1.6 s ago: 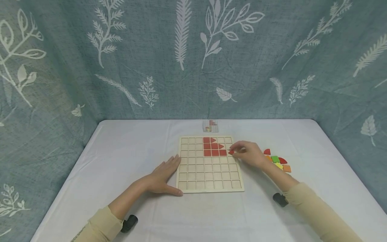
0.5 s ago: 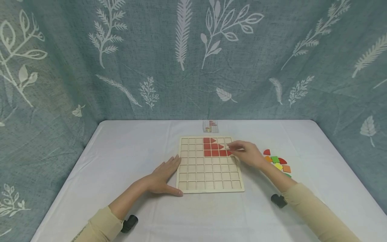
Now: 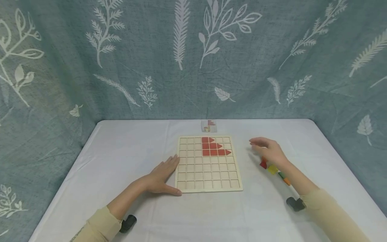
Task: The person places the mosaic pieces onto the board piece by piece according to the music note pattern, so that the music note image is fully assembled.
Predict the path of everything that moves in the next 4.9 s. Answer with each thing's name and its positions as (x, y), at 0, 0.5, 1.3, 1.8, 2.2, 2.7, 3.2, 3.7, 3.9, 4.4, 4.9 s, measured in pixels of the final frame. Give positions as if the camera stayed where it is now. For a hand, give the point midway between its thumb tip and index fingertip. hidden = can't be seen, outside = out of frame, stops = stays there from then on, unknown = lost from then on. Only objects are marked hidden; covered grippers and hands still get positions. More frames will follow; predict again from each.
orange square tile: (266, 158) (266, 158) (262, 157) (257, 156) (242, 156) (217, 159) (207, 160) stops
right hand: (241, 143) (255, 153) (253, 156) (248, 155) (233, 155) (209, 158) (200, 159) (199, 159) (203, 158) (236, 154) (264, 159)

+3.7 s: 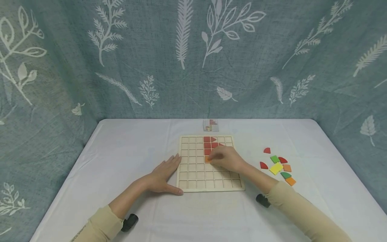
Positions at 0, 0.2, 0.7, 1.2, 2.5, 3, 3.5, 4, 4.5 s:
light green square tile: (275, 159) (275, 159) (275, 160) (275, 161) (237, 160) (214, 167) (209, 169) stops
right hand: (201, 159) (205, 157) (238, 154) (266, 159) (229, 158) (207, 165) (201, 167) (211, 162) (246, 161)

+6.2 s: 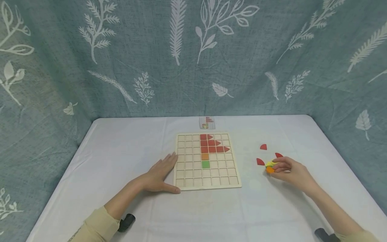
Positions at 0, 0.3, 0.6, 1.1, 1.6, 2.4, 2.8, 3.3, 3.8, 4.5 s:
orange square tile: (270, 169) (251, 167) (231, 166) (210, 172) (206, 173) stops
red quarter-circle tile: (260, 162) (260, 162) (260, 162) (260, 162) (260, 162) (260, 161) (260, 161) (257, 162) (255, 164) (247, 163)
right hand: (261, 166) (243, 164) (224, 164) (202, 171) (199, 173) (221, 163) (249, 159) (248, 161) (246, 163) (238, 163)

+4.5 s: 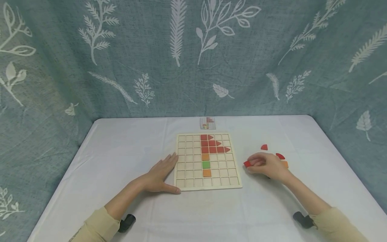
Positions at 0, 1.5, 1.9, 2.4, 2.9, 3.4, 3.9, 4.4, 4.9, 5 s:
red quarter-circle tile: (247, 164) (207, 182) stops
yellow square tile: (271, 166) (271, 166) (271, 166) (270, 166) (270, 167) (269, 165) (259, 162) (229, 163) (204, 172) (200, 173)
right hand: (239, 164) (200, 181) (206, 172) (236, 162) (261, 166) (260, 165) (250, 162) (222, 163) (197, 171) (194, 172)

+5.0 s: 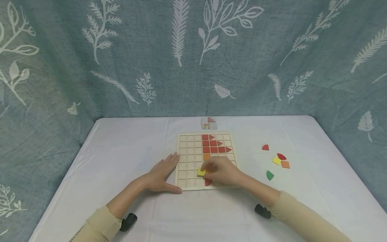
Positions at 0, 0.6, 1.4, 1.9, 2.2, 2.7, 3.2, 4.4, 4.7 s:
yellow square tile: (277, 161) (277, 161) (277, 161) (277, 161) (277, 161) (276, 161) (270, 159) (202, 181) (199, 182)
right hand: (195, 172) (195, 171) (246, 158) (268, 159) (268, 159) (267, 159) (261, 158) (195, 180) (192, 183)

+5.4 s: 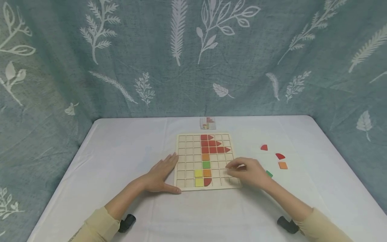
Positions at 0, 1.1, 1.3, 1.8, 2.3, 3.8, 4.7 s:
pale orange square tile: (283, 165) (282, 165) (277, 166) (250, 163) (219, 165) (190, 174) (190, 174)
right hand: (218, 169) (271, 165) (267, 164) (240, 161) (210, 164) (212, 169) (258, 173)

